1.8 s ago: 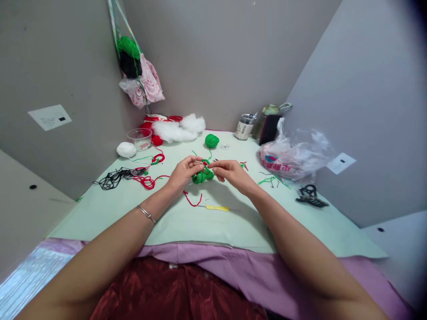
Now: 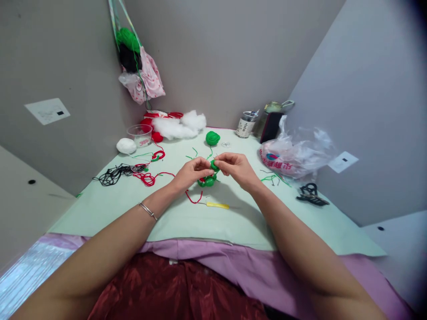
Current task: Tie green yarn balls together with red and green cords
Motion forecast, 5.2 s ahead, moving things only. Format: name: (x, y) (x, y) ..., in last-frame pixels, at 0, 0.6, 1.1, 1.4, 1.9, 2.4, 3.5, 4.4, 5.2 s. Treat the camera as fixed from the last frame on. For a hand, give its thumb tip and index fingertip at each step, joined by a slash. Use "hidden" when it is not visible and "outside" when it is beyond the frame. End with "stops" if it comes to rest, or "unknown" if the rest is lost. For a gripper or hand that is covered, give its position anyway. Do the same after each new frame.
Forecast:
left hand: (214, 171)/(211, 169) (211, 172)/(216, 170) (211, 166)/(216, 169) (211, 167)/(214, 171) (210, 166)/(211, 167) (209, 163)/(213, 167) (210, 165)/(212, 170) (209, 164)/(211, 168) (207, 161)/(208, 165)
right hand: (215, 162)/(214, 164) (220, 159)/(221, 164) (218, 160)/(219, 163) (218, 159)/(217, 164) (223, 155)/(223, 153) (215, 162)/(217, 162) (211, 165)/(213, 165) (213, 164)/(210, 164) (214, 163)/(212, 165)

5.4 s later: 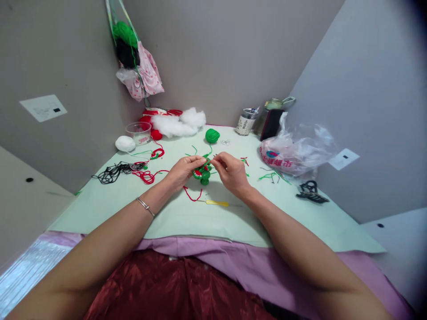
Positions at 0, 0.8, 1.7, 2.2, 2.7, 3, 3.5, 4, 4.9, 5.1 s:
bunch of green crocheted balls with red and green cord: (203, 172) (205, 179) (205, 184) (202, 177) (204, 187) (205, 176) (200, 169) (200, 169) (208, 168) (206, 168)
left hand: (209, 161)/(208, 165) (210, 169)/(209, 175) (213, 173)/(209, 181) (211, 167)/(209, 170) (215, 175)/(213, 184) (212, 173)/(215, 164) (203, 153)/(208, 153) (203, 153)/(204, 155) (205, 161)/(203, 156) (206, 163)/(204, 156)
right hand: (213, 161)/(214, 166) (210, 164)/(202, 162) (214, 165)/(214, 167) (220, 153)/(220, 158) (223, 150)/(225, 154) (226, 149)/(227, 145) (217, 157)/(217, 157) (217, 161)/(215, 163) (213, 163)/(213, 164) (212, 165)/(212, 164)

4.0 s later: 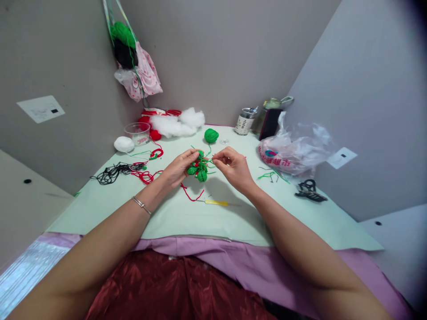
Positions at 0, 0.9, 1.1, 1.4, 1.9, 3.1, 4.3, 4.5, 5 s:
bunch of green crocheted balls with red and green cord: (198, 169) (206, 168) (205, 168) (205, 168) (204, 169) (208, 179) (205, 178) (206, 173) (202, 169)
left hand: (202, 152)/(203, 155) (204, 161)/(202, 155) (204, 163)/(202, 156) (205, 165)/(204, 157) (206, 165)/(203, 158) (210, 164)/(215, 168) (208, 163)/(211, 163) (206, 162)/(209, 157) (202, 159)/(205, 153)
right hand: (215, 161)/(213, 163) (212, 163)/(211, 163) (210, 164)/(211, 164) (210, 165)/(209, 164) (208, 164)/(211, 164) (212, 160)/(214, 162) (223, 150)/(224, 149) (221, 150)/(219, 151) (213, 162)/(209, 163)

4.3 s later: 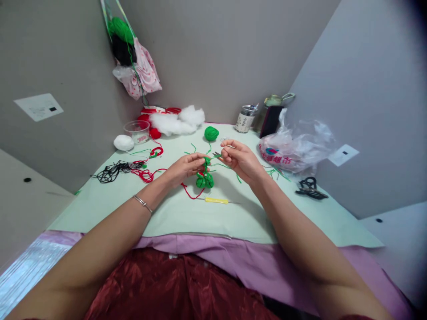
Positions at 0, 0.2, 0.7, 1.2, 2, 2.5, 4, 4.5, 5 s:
bunch of green crocheted balls with red and green cord: (205, 176) (206, 171) (202, 166) (203, 166) (207, 170) (204, 173) (204, 177) (202, 171) (203, 171)
left hand: (208, 161)/(211, 160) (206, 160)/(209, 155) (202, 156)/(205, 151) (206, 160)/(207, 153) (205, 161)/(208, 155) (208, 162)/(208, 159) (207, 164)/(208, 160) (202, 159)/(203, 155) (206, 163)/(205, 157)
right hand: (223, 147)/(224, 146) (221, 148)/(220, 148) (214, 159)/(209, 160) (213, 161)/(209, 163) (212, 162)/(210, 163) (212, 162)/(211, 160) (219, 149)/(219, 150) (214, 162)/(209, 164) (213, 163)/(210, 165)

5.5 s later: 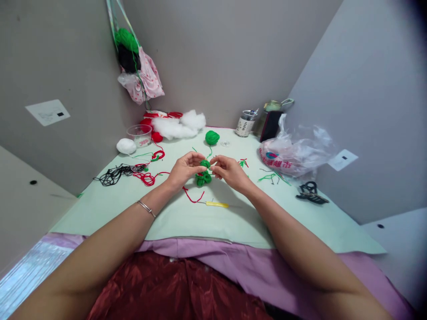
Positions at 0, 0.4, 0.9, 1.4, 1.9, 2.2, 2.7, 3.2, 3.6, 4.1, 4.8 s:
bunch of green crocheted balls with red and green cord: (204, 174) (201, 177) (206, 182) (207, 187) (200, 183) (201, 182) (199, 178) (200, 180) stops
small orange-handled thread snips: hidden hidden (220, 161) (221, 162) (222, 161) (223, 159) (217, 160) (214, 164) (214, 164) (212, 168) (220, 162)
needle with short green yarn: (142, 155) (142, 155) (142, 155) (142, 155) (142, 155) (142, 155) (142, 155) (142, 155) (142, 155) (142, 155) (149, 149)
left hand: (208, 169)/(204, 159) (209, 171)/(205, 161) (214, 171)/(212, 168) (212, 173)/(216, 171) (206, 165)/(209, 165) (206, 166)/(209, 160) (206, 167)/(206, 151) (208, 170)/(206, 152) (208, 171)/(206, 152) (209, 174)/(209, 154) (170, 150)/(171, 142)
right hand: (212, 169)/(210, 167) (212, 166)/(209, 162) (218, 155)/(220, 160) (222, 153)/(229, 159) (224, 163)/(224, 167) (228, 161)/(226, 163) (219, 159)/(219, 167) (216, 164)/(220, 173) (216, 164)/(220, 173) (212, 168)/(218, 177) (224, 161)/(222, 163)

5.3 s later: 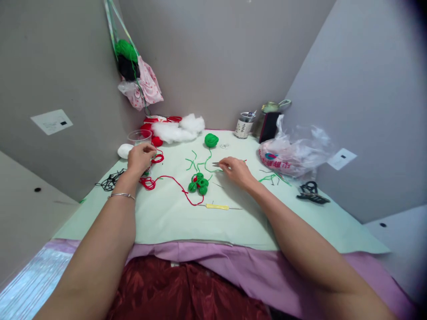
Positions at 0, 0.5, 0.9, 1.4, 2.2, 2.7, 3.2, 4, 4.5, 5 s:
needle with short green yarn: (153, 149) (209, 164) (212, 168) (208, 164) (205, 167) (208, 165) stops
left hand: (159, 152)/(157, 151) (210, 162)/(208, 161) (212, 168)/(213, 176) (198, 155)/(205, 160) (200, 159)/(206, 160) (206, 170)/(215, 164) (202, 168)/(211, 161) (203, 170)/(212, 161) stops
right hand: (222, 165)/(218, 167) (209, 167)/(208, 170) (221, 157)/(222, 163) (216, 166)/(216, 174) (219, 174)/(217, 173) (217, 158)/(219, 158) (210, 165)/(207, 166) (211, 166)/(209, 170) stops

